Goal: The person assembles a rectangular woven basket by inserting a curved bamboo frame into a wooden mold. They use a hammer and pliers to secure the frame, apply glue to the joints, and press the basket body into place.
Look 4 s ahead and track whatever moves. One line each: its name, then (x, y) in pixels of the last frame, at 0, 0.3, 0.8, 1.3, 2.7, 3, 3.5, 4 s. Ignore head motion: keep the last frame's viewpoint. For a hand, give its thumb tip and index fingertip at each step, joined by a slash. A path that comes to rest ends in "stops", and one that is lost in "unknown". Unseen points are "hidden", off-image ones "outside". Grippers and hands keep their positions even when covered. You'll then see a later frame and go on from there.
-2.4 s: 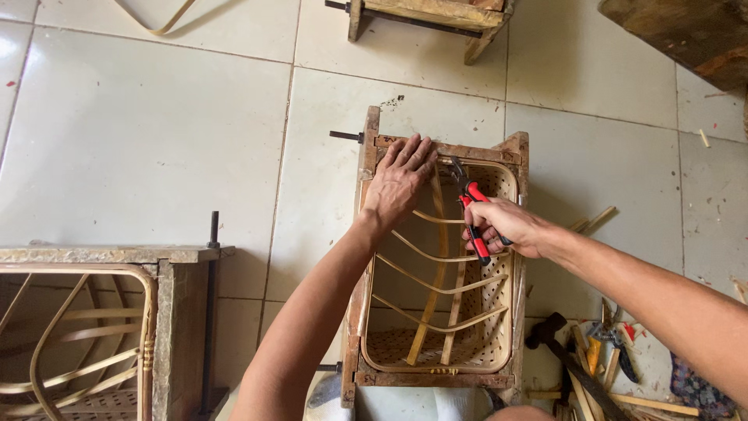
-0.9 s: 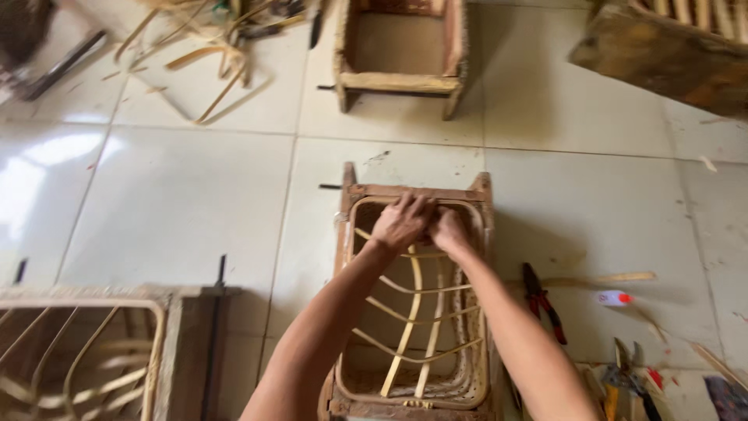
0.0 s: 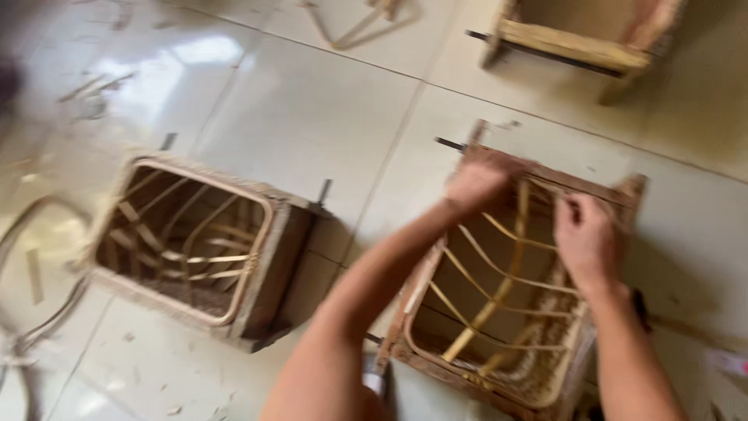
dark hammer: (622, 405) (622, 405) (622, 405) (622, 405) (526, 240) (439, 215) (433, 212) (481, 184)
long curved bamboo strip: (507, 281) (494, 276) (490, 281) (503, 251) stops
left hand: (505, 184)/(522, 169) (492, 180)/(519, 161) (484, 177)/(513, 157) (447, 165)/(445, 142) (415, 255)/(411, 230) (410, 260)/(405, 238) (406, 268)/(402, 242) (392, 297)/(387, 264)
right hand: (554, 205)/(563, 204) (500, 182)/(508, 195) (497, 183)/(499, 197) (625, 350)/(630, 344) (536, 271)/(529, 256) (451, 238)/(448, 213) (450, 235)/(446, 207) (489, 204)/(481, 202)

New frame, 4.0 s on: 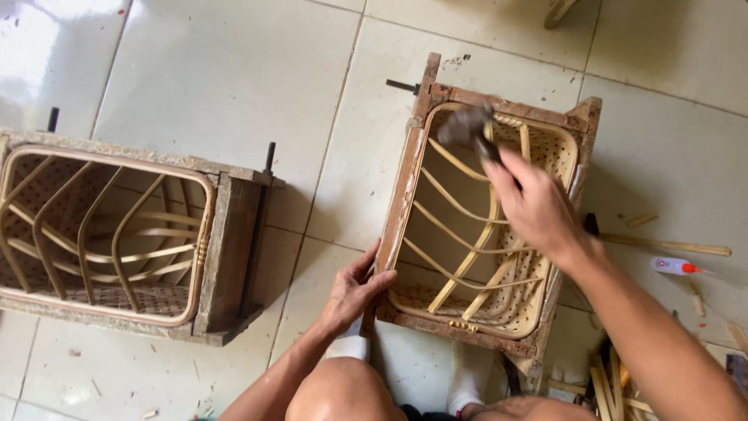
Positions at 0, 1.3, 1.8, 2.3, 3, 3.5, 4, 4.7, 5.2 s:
dark hammer: (487, 150) (533, 361) (610, 355) (592, 340) stops
glue bottle with red nozzle: (673, 265) (673, 265) (673, 265) (673, 265) (689, 251) (528, 130) (513, 112) (538, 120) (556, 126)
left hand: (392, 276)/(380, 240) (419, 324)/(429, 300) (415, 327)/(428, 300) (415, 330)/(431, 300) (423, 330)/(434, 299) (434, 163)/(402, 128) (433, 165)/(407, 118) (428, 163)/(405, 119) (430, 161)/(398, 117)
right hand: (494, 171)/(483, 167) (523, 378)/(515, 346) (587, 369)/(600, 353) (591, 350)/(597, 345) (664, 247)/(683, 248) (521, 150)/(535, 119) (515, 127)/(520, 102) (537, 134)/(545, 111) (552, 140)/(562, 119)

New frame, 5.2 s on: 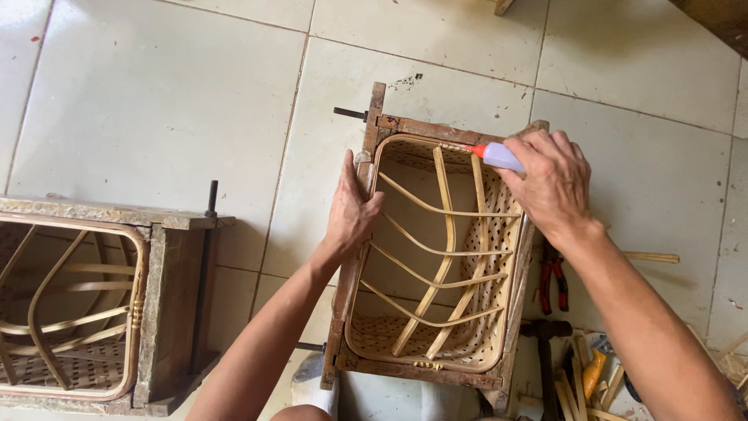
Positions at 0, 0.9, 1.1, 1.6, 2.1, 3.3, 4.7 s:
glue bottle with red nozzle: (499, 156) (524, 164) (534, 165) (558, 210) (529, 238) (518, 307) (516, 329)
left hand: (379, 195)/(342, 150) (378, 193)/(348, 152) (377, 192)/(351, 150) (376, 190)/(355, 154) (377, 188)/(360, 160) (388, 316)/(362, 254) (386, 354)/(389, 324)
right hand: (497, 169)/(505, 149) (528, 174)/(536, 154) (537, 172)/(546, 158) (552, 224)/(559, 216) (535, 239)/(522, 247) (526, 311)/(513, 309) (523, 337)/(511, 333)

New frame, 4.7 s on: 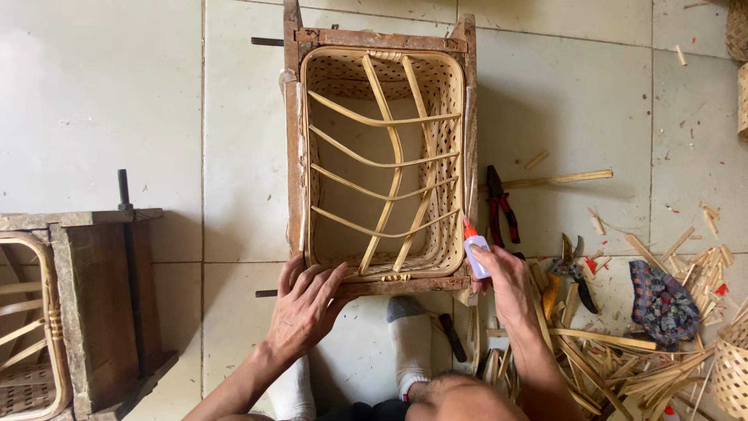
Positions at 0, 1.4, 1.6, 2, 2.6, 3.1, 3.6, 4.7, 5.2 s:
glue bottle with red nozzle: (477, 253) (472, 277) (478, 282) (447, 276) (421, 282) (396, 285) (382, 286) (306, 214) (308, 187)
left hand: (349, 295)/(343, 261) (330, 274)/(301, 238) (329, 274)/(300, 239) (329, 277)/(297, 239) (324, 286)/(294, 236) (326, 288)/(291, 238) (323, 292)/(292, 241) (313, 277)/(291, 238) (315, 278)/(291, 240)
right hand: (482, 254)/(472, 257) (484, 295)/(483, 263) (484, 296)/(484, 264) (459, 290)/(454, 261) (433, 298)/(426, 265) (406, 301)/(399, 267) (391, 302)/(384, 270) (318, 206)/(296, 197) (312, 167)/(300, 166)

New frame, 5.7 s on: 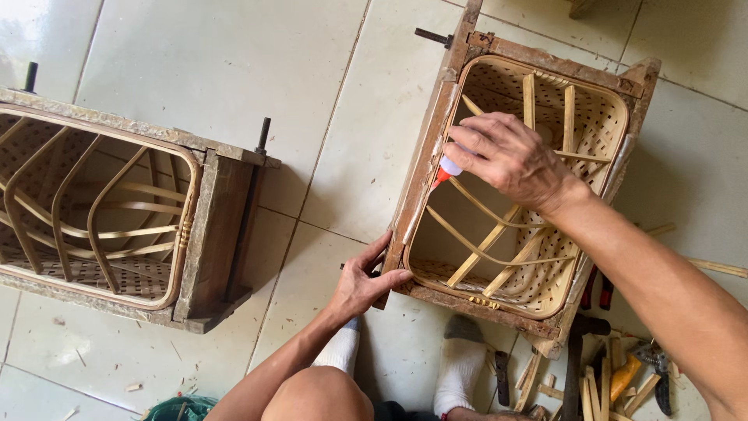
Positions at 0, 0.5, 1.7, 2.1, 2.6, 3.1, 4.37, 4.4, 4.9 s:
glue bottle with red nozzle: (450, 166) (463, 135) (472, 90) (489, 47) (552, 34) (557, 75) (630, 91) (631, 91) (642, 94)
right hand: (465, 154)/(450, 148) (473, 115)/(465, 111) (486, 70)/(472, 69) (503, 26)/(493, 26) (559, 42)/(563, 18) (559, 85)/(570, 64) (636, 102)/(646, 84) (637, 101)/(646, 83) (656, 105)/(664, 84)

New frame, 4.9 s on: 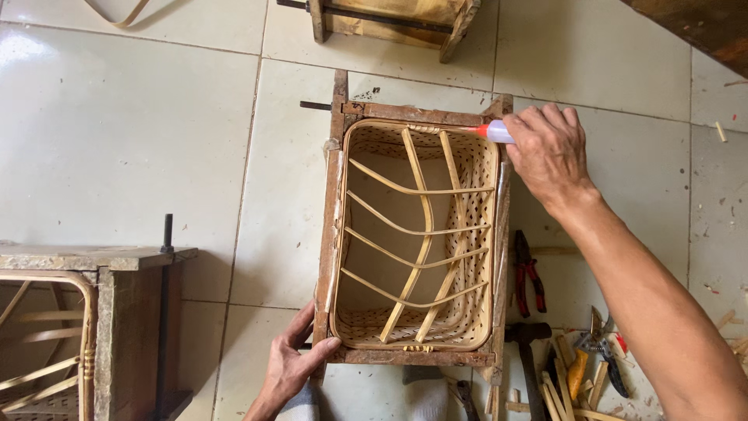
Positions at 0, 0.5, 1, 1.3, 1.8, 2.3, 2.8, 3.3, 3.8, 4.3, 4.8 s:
glue bottle with red nozzle: (498, 131) (516, 219) (510, 212) (509, 206) (505, 253) (507, 300) (500, 309) (499, 362) (504, 362) (502, 366) (485, 366)
left hand: (335, 342)/(316, 299) (330, 340)/(317, 304) (330, 341)/(315, 303) (330, 338)/(316, 303) (332, 337)/(318, 299) (332, 338)/(317, 299) (331, 335)/(315, 298) (334, 335)/(321, 296) (349, 339)/(321, 295) stops
right hand: (512, 138)/(511, 121) (522, 219)/(507, 228) (516, 210)/(502, 221) (515, 207)/(501, 217) (512, 254)/(495, 264) (513, 298)/(496, 304) (508, 312)/(493, 318) (501, 367)/(491, 359) (503, 378)/(510, 344) (506, 383)/(510, 349) (492, 382)/(492, 350)

